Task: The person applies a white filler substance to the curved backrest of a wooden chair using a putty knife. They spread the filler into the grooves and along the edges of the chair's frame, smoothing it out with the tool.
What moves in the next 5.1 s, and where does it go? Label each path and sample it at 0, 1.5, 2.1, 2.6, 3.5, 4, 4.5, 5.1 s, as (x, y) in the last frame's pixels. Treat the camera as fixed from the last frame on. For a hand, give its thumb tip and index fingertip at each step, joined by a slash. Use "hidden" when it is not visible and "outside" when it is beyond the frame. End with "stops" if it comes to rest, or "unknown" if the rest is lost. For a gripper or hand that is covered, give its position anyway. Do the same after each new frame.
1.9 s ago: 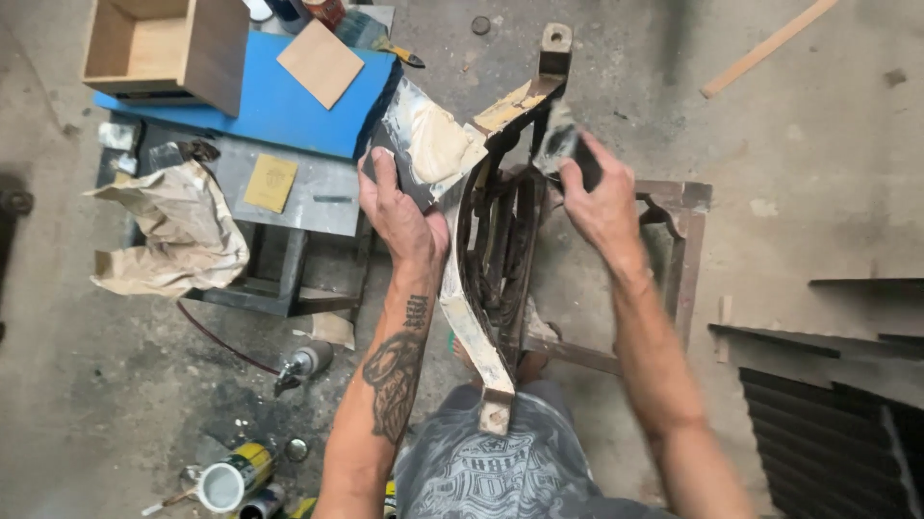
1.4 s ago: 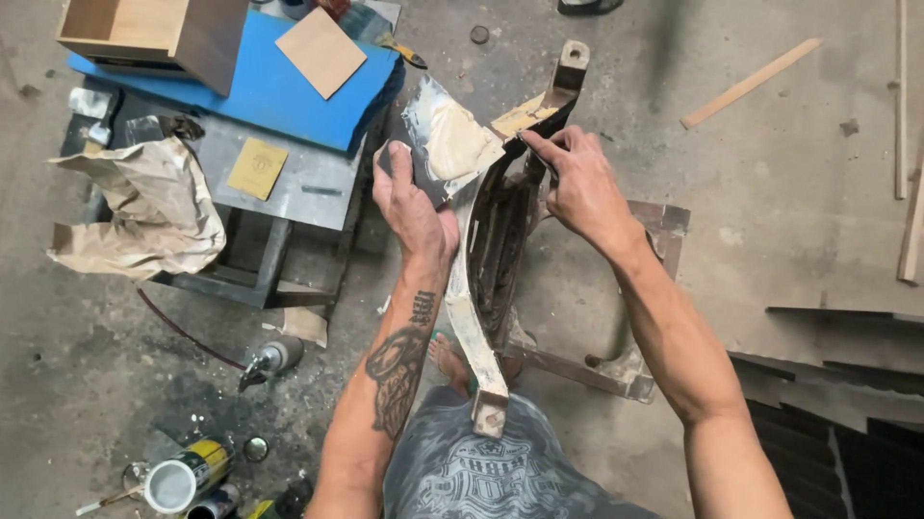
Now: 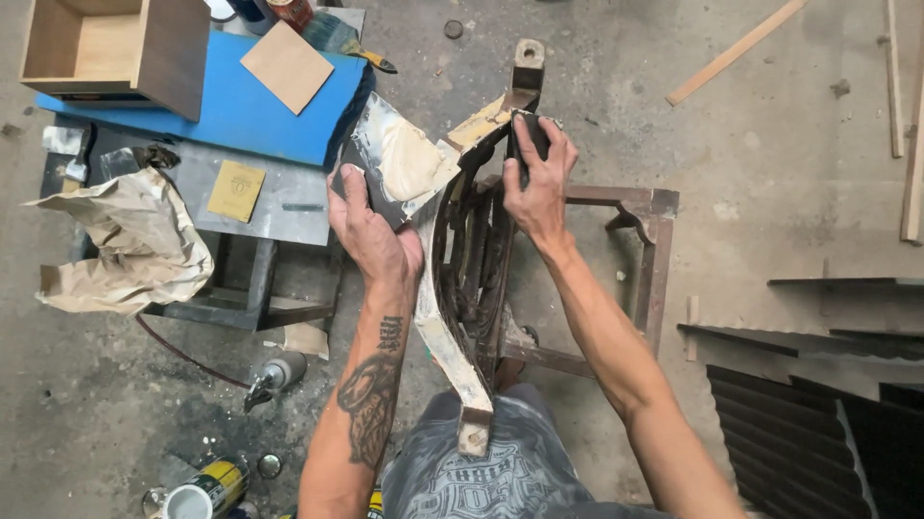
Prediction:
wide scraper loaded with a mound of cream filler: (393, 163) (428, 161) (433, 165) (408, 174) (408, 174) (411, 167) stops
small black putty scraper smeared with filler: (528, 144) (541, 200) (537, 212) (540, 144) (537, 152) (544, 142) (537, 151) (532, 162)
left hand: (344, 164)/(348, 149) (393, 153)/(394, 140) (405, 165)/(400, 146) (372, 174)/(376, 163) (369, 172)/(372, 162) (380, 158)/(382, 149) (376, 159)/(374, 154) (367, 153)/(368, 148)
right hand: (510, 161)/(515, 120) (531, 234)/(514, 180) (532, 247)/(511, 201) (524, 172)/(520, 126) (531, 174)/(528, 131) (521, 163)/(530, 117) (511, 171)/(523, 128) (513, 185)/(524, 140)

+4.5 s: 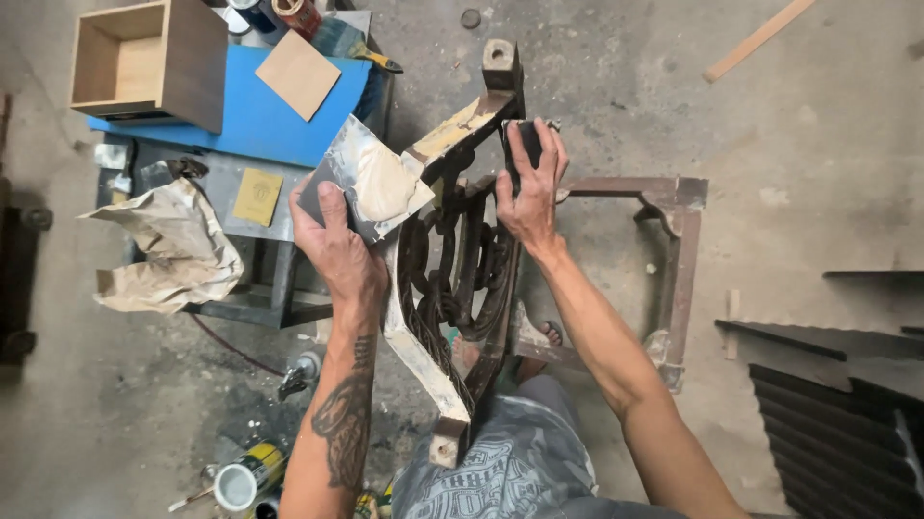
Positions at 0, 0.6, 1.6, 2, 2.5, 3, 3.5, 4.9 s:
wide scraper loaded with a mound of cream filler: (364, 183) (367, 177) (370, 177) (373, 175) (368, 176) (355, 178) (345, 180) (358, 182)
small black putty scraper smeared with filler: (525, 150) (520, 162) (507, 143) (500, 158) (514, 165) (494, 162) (468, 181) (489, 180)
left hand: (328, 178)/(331, 171) (324, 171)/(327, 165) (332, 172)/(334, 166) (334, 171)/(338, 166) (323, 173)/(328, 168) (315, 185)/(323, 185) (305, 187)/(315, 181) (309, 182)/(317, 173)
right hand: (501, 172)/(509, 128) (503, 186)/(510, 140) (502, 166)/(496, 126) (499, 179)/(486, 139) (508, 189)/(503, 149) (499, 186)/(485, 146) (476, 200)/(457, 161) (520, 188)/(498, 157)

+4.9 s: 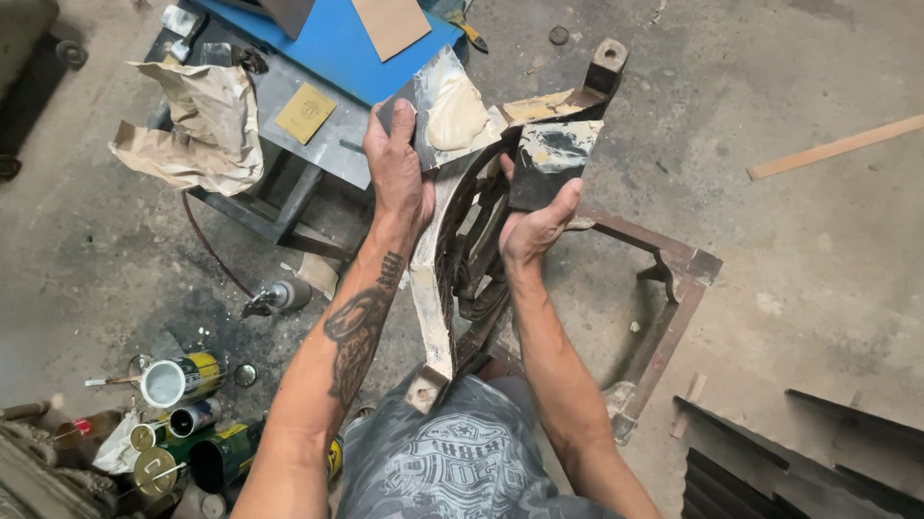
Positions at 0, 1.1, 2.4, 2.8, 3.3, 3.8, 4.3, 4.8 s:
small black putty scraper smeared with filler: (553, 163) (550, 167) (549, 173) (581, 188) (595, 128) (576, 103) (561, 101) (546, 115)
left hand: (398, 94)/(407, 89) (395, 92)/(402, 90) (392, 92)/(401, 91) (393, 94)/(400, 87) (390, 107)/(389, 96) (402, 113)/(402, 98) stops
right hand: (579, 180)/(570, 145) (575, 186)/(568, 149) (577, 192)/(569, 153) (608, 200)/(606, 159) (596, 140)/(573, 115) (592, 115)/(570, 107) (575, 131)/(549, 112) (547, 119)/(524, 117)

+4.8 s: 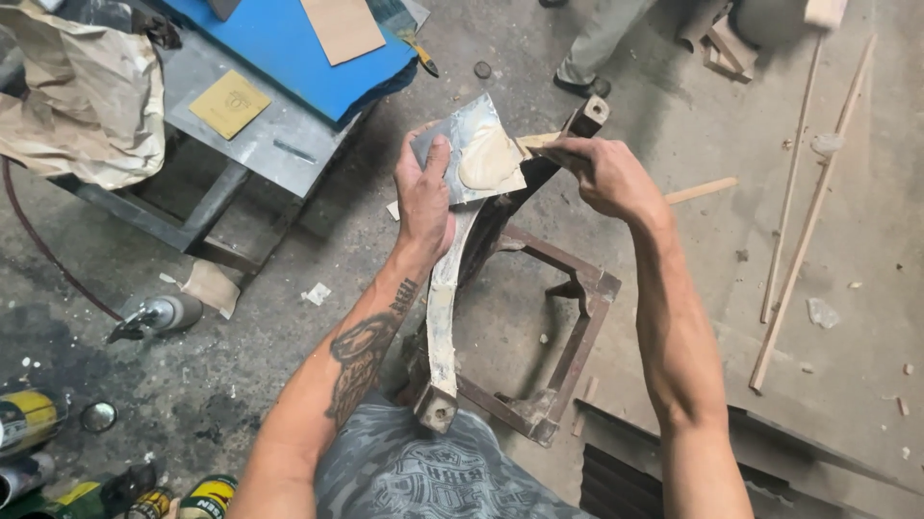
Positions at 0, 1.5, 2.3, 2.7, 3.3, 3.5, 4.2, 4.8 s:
wide scraper loaded with a mound of cream filler: (472, 151) (439, 133) (450, 166) stops
small black putty scraper smeared with filler: (564, 156) (561, 160) (554, 152) (559, 151) (559, 157) (544, 168) (558, 166) (582, 188)
left hand: (437, 136)/(437, 123) (406, 123)/(402, 107) (407, 172)/(412, 160) (407, 162)/(412, 148) (407, 160)/(412, 149) (408, 165)/(413, 155) (413, 149)/(418, 136) (417, 148)/(422, 136)
right hand: (567, 159)/(542, 155) (571, 178)/(543, 153) (563, 168)/(537, 151) (566, 166)/(537, 149) (567, 171)/(539, 157) (558, 181)/(530, 167) (568, 178)/(539, 164) (585, 197)/(575, 170)

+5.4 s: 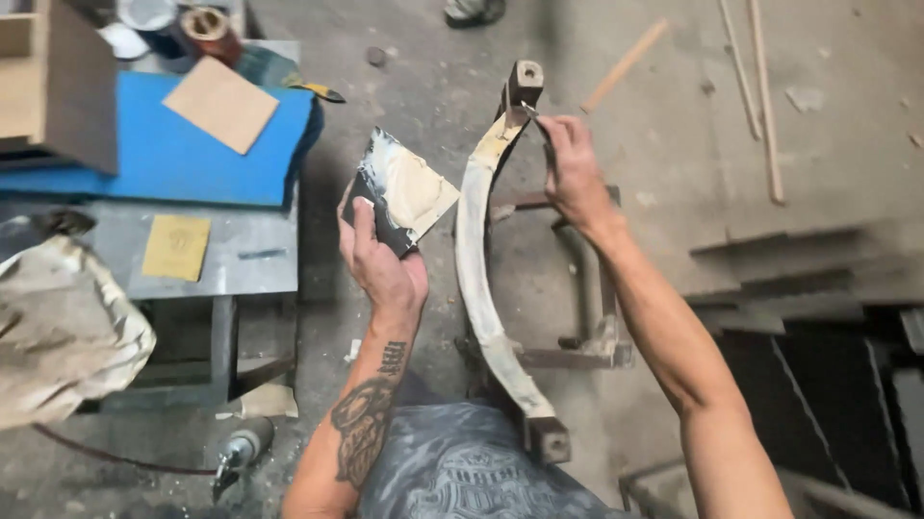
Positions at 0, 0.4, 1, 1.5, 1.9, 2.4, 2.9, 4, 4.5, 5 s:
wide scraper loaded with a mound of cream filler: (400, 192) (340, 171) (364, 139) (371, 97) (381, 80) (382, 84) (377, 81) (380, 74) (383, 77) (387, 69)
small black putty scraper smeared with filler: (543, 130) (539, 131) (543, 122) (552, 109) (545, 109) (536, 106) (538, 108) (498, 115) (503, 130) (515, 146)
left hand: (355, 199)/(352, 178) (296, 166)/(300, 149) (324, 130)/(331, 116) (335, 79)/(345, 71) (342, 62)/(354, 55) (341, 64)/(354, 58) (335, 62)/(348, 56) (341, 59)/(355, 53) (347, 56)/(361, 49) (352, 49)/(364, 42)
right hand: (549, 143)/(538, 116) (535, 149)/(523, 125) (543, 149)/(523, 120) (539, 131)/(525, 108) (530, 136)/(520, 112) (519, 127)/(508, 111) (536, 130)/(514, 108) (500, 131)/(483, 115) (515, 140)/(491, 133) (532, 165)/(492, 140)

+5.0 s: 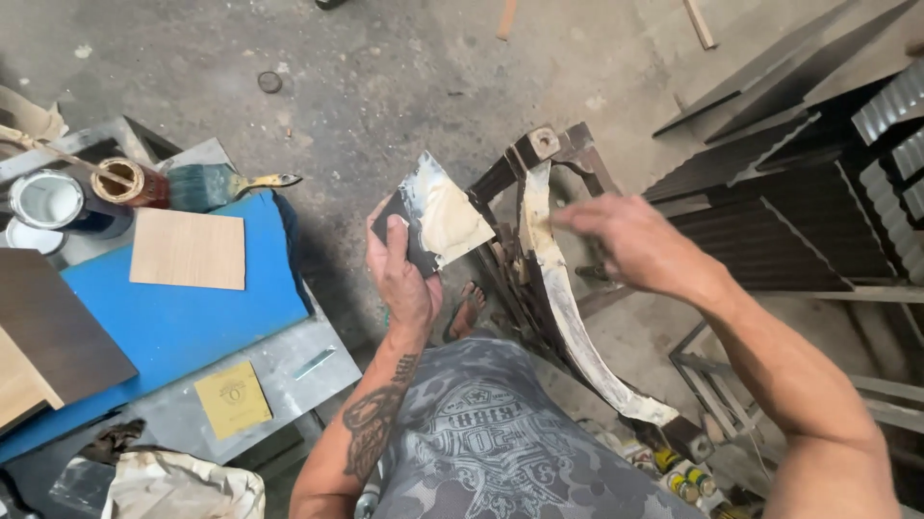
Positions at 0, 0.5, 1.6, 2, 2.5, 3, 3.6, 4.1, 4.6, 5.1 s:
wide scraper loaded with a mound of cream filler: (430, 216) (435, 203) (444, 207) (440, 192) (469, 168) (433, 189) (438, 180) (442, 184) stops
small black putty scraper smeared with filler: (575, 223) (578, 200) (564, 226) (592, 180) (636, 168) (585, 198) (582, 191) (579, 191) (571, 195) (566, 183)
left hand: (392, 217)/(392, 198) (391, 205)/(392, 187) (402, 206)/(404, 190) (402, 190)/(399, 171) (434, 164)/(421, 139) (396, 189)/(382, 165) (412, 176)/(400, 157) (420, 178)/(404, 159) stops
right hand: (601, 238)/(548, 225) (602, 231)/(564, 206) (582, 250)/(542, 236) (618, 205)/(586, 171) (667, 195)/(621, 159) (593, 207)/(571, 184) (576, 212)/(560, 184) (584, 209)/(561, 183) (564, 218)/(552, 189) (556, 210)/(547, 179)

